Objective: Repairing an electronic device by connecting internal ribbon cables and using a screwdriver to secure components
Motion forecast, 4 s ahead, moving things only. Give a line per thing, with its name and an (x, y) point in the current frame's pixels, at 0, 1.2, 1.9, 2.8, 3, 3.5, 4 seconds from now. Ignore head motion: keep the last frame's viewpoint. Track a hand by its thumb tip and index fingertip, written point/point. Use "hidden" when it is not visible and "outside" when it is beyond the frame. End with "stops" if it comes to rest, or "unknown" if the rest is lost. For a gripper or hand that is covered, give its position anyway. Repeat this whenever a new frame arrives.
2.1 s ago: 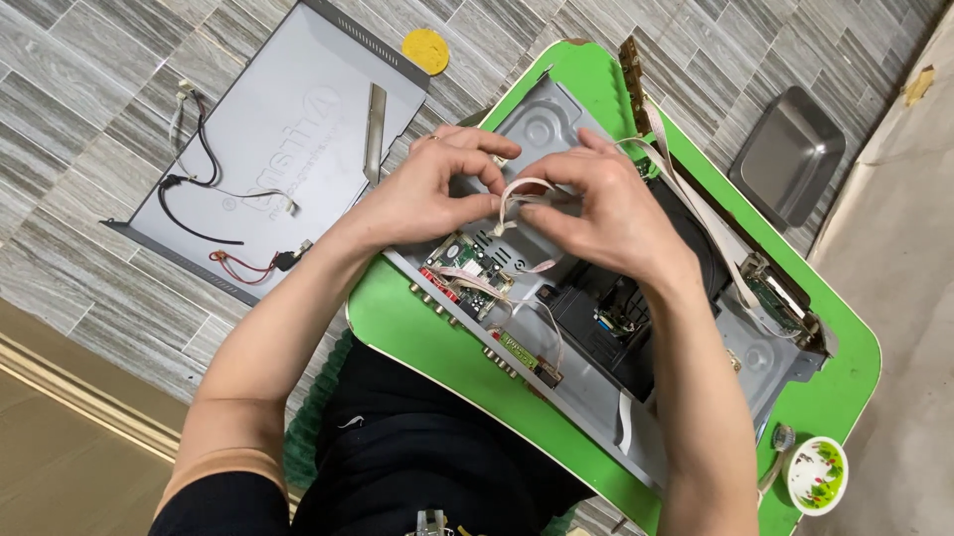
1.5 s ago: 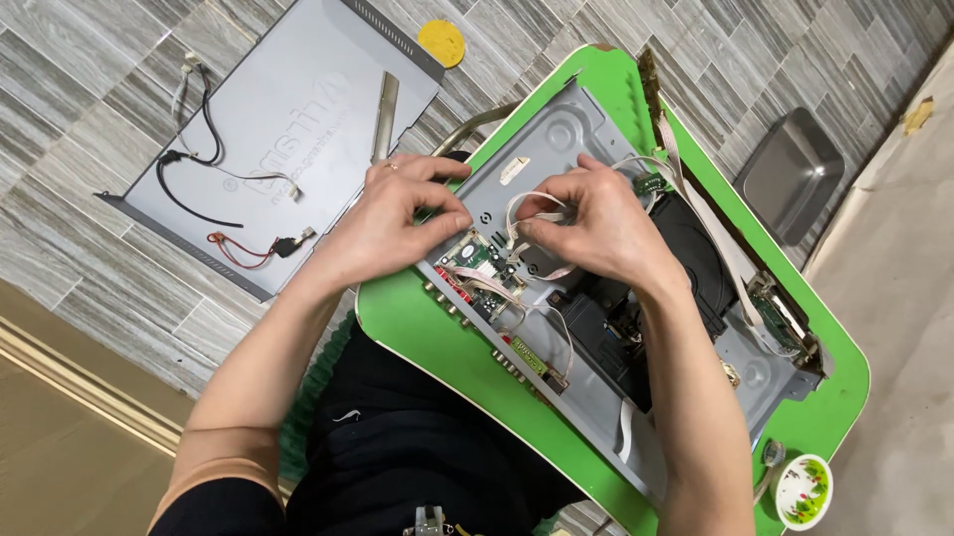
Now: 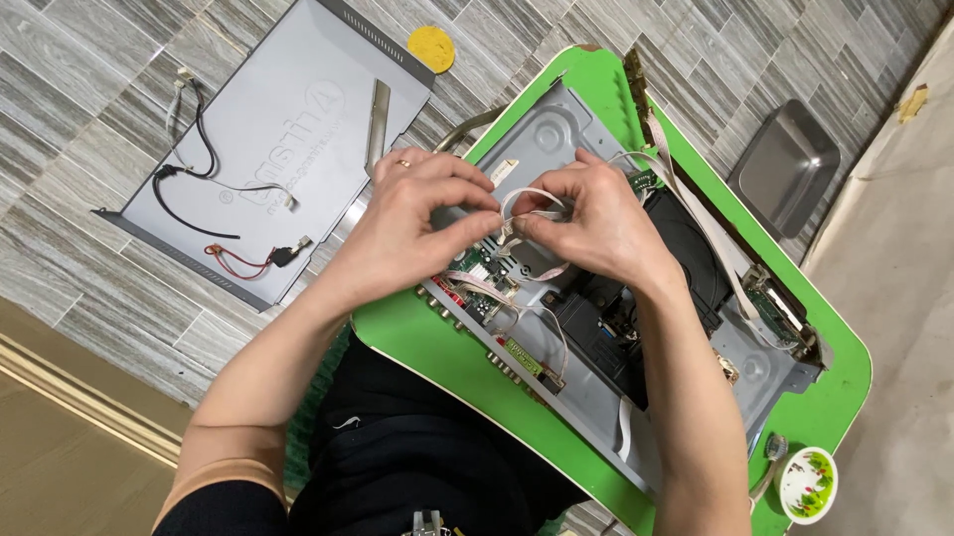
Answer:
bundle of white and pink ribbon cables: (522, 194) (526, 193) (525, 204) (539, 231) (538, 222) (520, 201) (515, 220)
left hand: (492, 216)/(495, 217) (497, 210)/(500, 218) (495, 229)/(498, 230) (510, 265)/(508, 263) (513, 254)/(518, 245) (489, 227)/(492, 224) (477, 258)/(475, 253)
right hand: (514, 225)/(516, 214) (518, 218)/(520, 208) (518, 222)/(517, 211) (542, 244)/(536, 205) (559, 248)/(562, 207) (551, 245)/(553, 210) (540, 251)/(540, 230)

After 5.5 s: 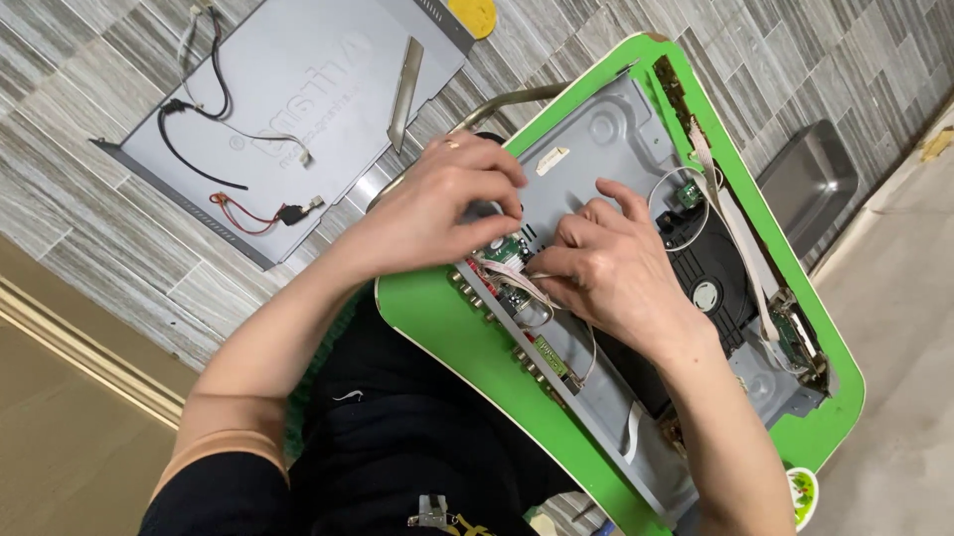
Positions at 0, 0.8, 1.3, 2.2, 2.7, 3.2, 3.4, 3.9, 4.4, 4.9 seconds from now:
bundle of white and pink ribbon cables: (537, 274) (528, 276) (544, 274) (573, 267) (581, 260) (580, 261) (568, 257) (546, 256) stops
left hand: (517, 227)/(512, 224) (452, 235)/(492, 175) (468, 226)/(500, 207) (549, 287)/(551, 268) (531, 234)/(526, 219) (500, 231)/(510, 236) (495, 231)/(508, 236) (484, 229)/(502, 236) (502, 225)/(515, 231) (519, 234)/(526, 222)
right hand: (527, 270)/(533, 270) (537, 265)/(547, 279) (540, 284)/(548, 262) (592, 268)/(587, 264) (599, 231)/(603, 248) (568, 256)/(558, 243) (564, 239)/(545, 236) (542, 240)/(534, 232) (543, 233)/(534, 228) (545, 229)/(539, 220)

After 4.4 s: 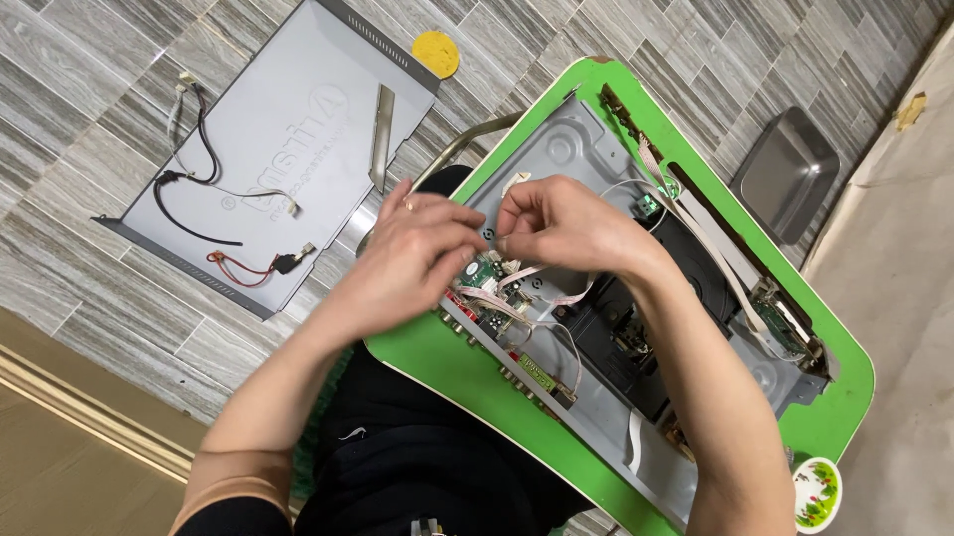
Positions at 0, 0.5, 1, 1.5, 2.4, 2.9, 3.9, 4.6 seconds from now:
bundle of white and pink ribbon cables: (520, 272) (521, 271) (517, 252) (504, 274) (477, 253) (478, 255) (566, 241) (535, 252)
left hand: (468, 250)/(483, 254) (487, 256)/(493, 244) (491, 231)/(489, 237) (462, 222)/(469, 236) (443, 258)/(456, 264) (444, 257)/(458, 264) (469, 218)/(471, 213) (497, 242)/(521, 228)
right hand: (508, 253)/(500, 249) (511, 248)/(504, 241) (526, 253)/(525, 246) (501, 255)/(515, 257) (494, 248)/(505, 257) (502, 244)/(508, 253) (622, 265)/(631, 256) (529, 240)/(544, 240)

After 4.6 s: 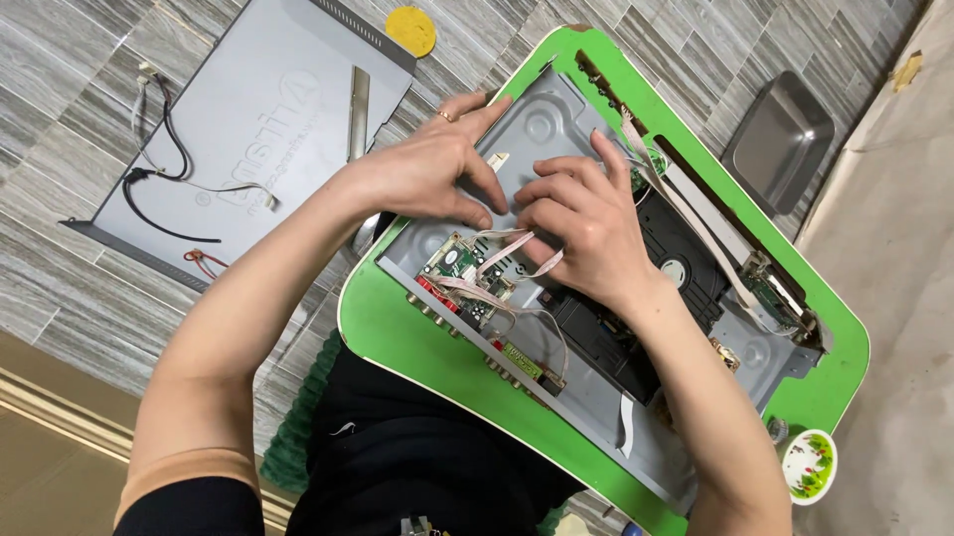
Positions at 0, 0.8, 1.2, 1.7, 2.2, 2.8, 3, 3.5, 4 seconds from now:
bundle of white and pink ribbon cables: (519, 240) (527, 216) (505, 231) (507, 223) (477, 234) (454, 238) (454, 243) (463, 241) (468, 231)
left hand: (480, 230)/(504, 214) (479, 212)/(477, 210) (480, 214)/(481, 214) (458, 216)/(457, 214) (456, 235)/(444, 234) (425, 249)/(444, 238) (423, 243)/(440, 245) (449, 301)/(448, 274) (447, 318)/(445, 309)
right hand: (511, 228)/(527, 227) (600, 228)/(560, 186) (533, 217)/(525, 218) (536, 205)/(527, 210) (480, 234)/(480, 223) (463, 239)/(454, 238) (466, 240)/(455, 244) (478, 238)/(468, 245) (474, 234)/(451, 230)

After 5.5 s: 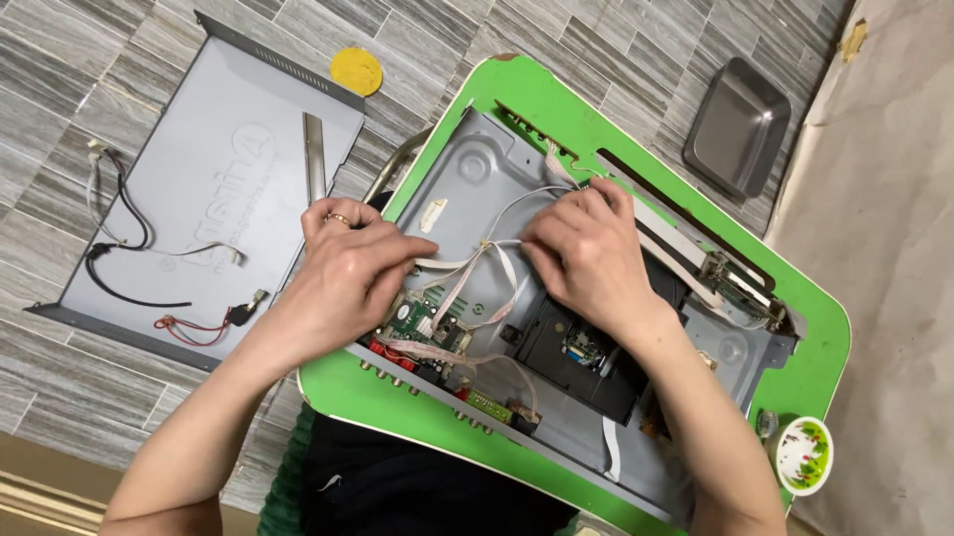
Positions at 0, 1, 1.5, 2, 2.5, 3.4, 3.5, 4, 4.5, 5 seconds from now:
bundle of white and pink ribbon cables: (483, 247) (483, 260) (488, 252) (490, 258) (493, 254) (499, 259) stops
left hand: (408, 262)/(430, 262) (427, 277)/(439, 269) (489, 242)/(479, 255) (494, 251)/(496, 271) (491, 252)/(499, 269) (494, 260)/(508, 269) (498, 261)/(509, 272) (493, 261)/(511, 265) (495, 264)/(507, 278) (490, 261)/(500, 278)
right hand: (521, 242)/(528, 242) (507, 271)/(504, 262) (509, 266)/(505, 253) (508, 264)/(497, 258) (505, 269)/(504, 266) (509, 273)/(511, 273) (506, 273)/(508, 273) (514, 282)/(514, 280) (507, 275)/(525, 277) (500, 271)/(527, 286)

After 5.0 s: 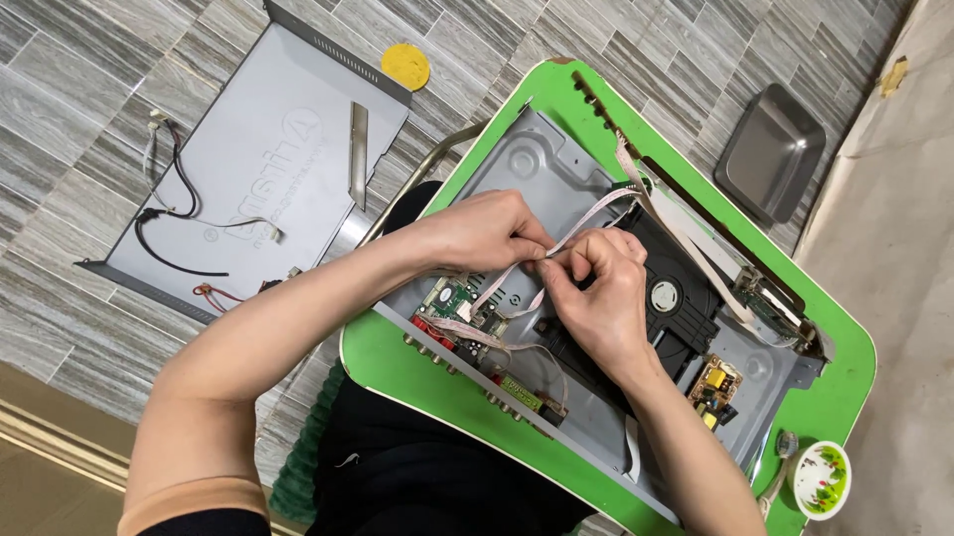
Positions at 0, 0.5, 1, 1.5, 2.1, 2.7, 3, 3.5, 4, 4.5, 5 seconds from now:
bundle of white and pink ribbon cables: (549, 253) (489, 270) (468, 272) (579, 210) (553, 212) (533, 211) (526, 214) (532, 213) (537, 208) (542, 213) (548, 202)
left hand: (540, 253)/(548, 271) (433, 269)/(428, 274) (441, 282)/(428, 281) (434, 331)/(418, 291) (474, 373)/(450, 328) (468, 375)/(445, 324) (464, 374)/(448, 328) (461, 368)/(448, 328) (412, 348)/(445, 330) (426, 308)/(421, 291) (439, 305)/(444, 297)
right hand: (547, 264)/(574, 280) (514, 268)/(517, 262) (452, 286)/(454, 274) (451, 293)/(453, 290) (446, 290)/(451, 301) (427, 289)/(443, 303) (409, 295)/(434, 307) (424, 285)/(430, 301) (433, 294)/(441, 301) (453, 311)/(458, 310) (447, 298)/(447, 305)

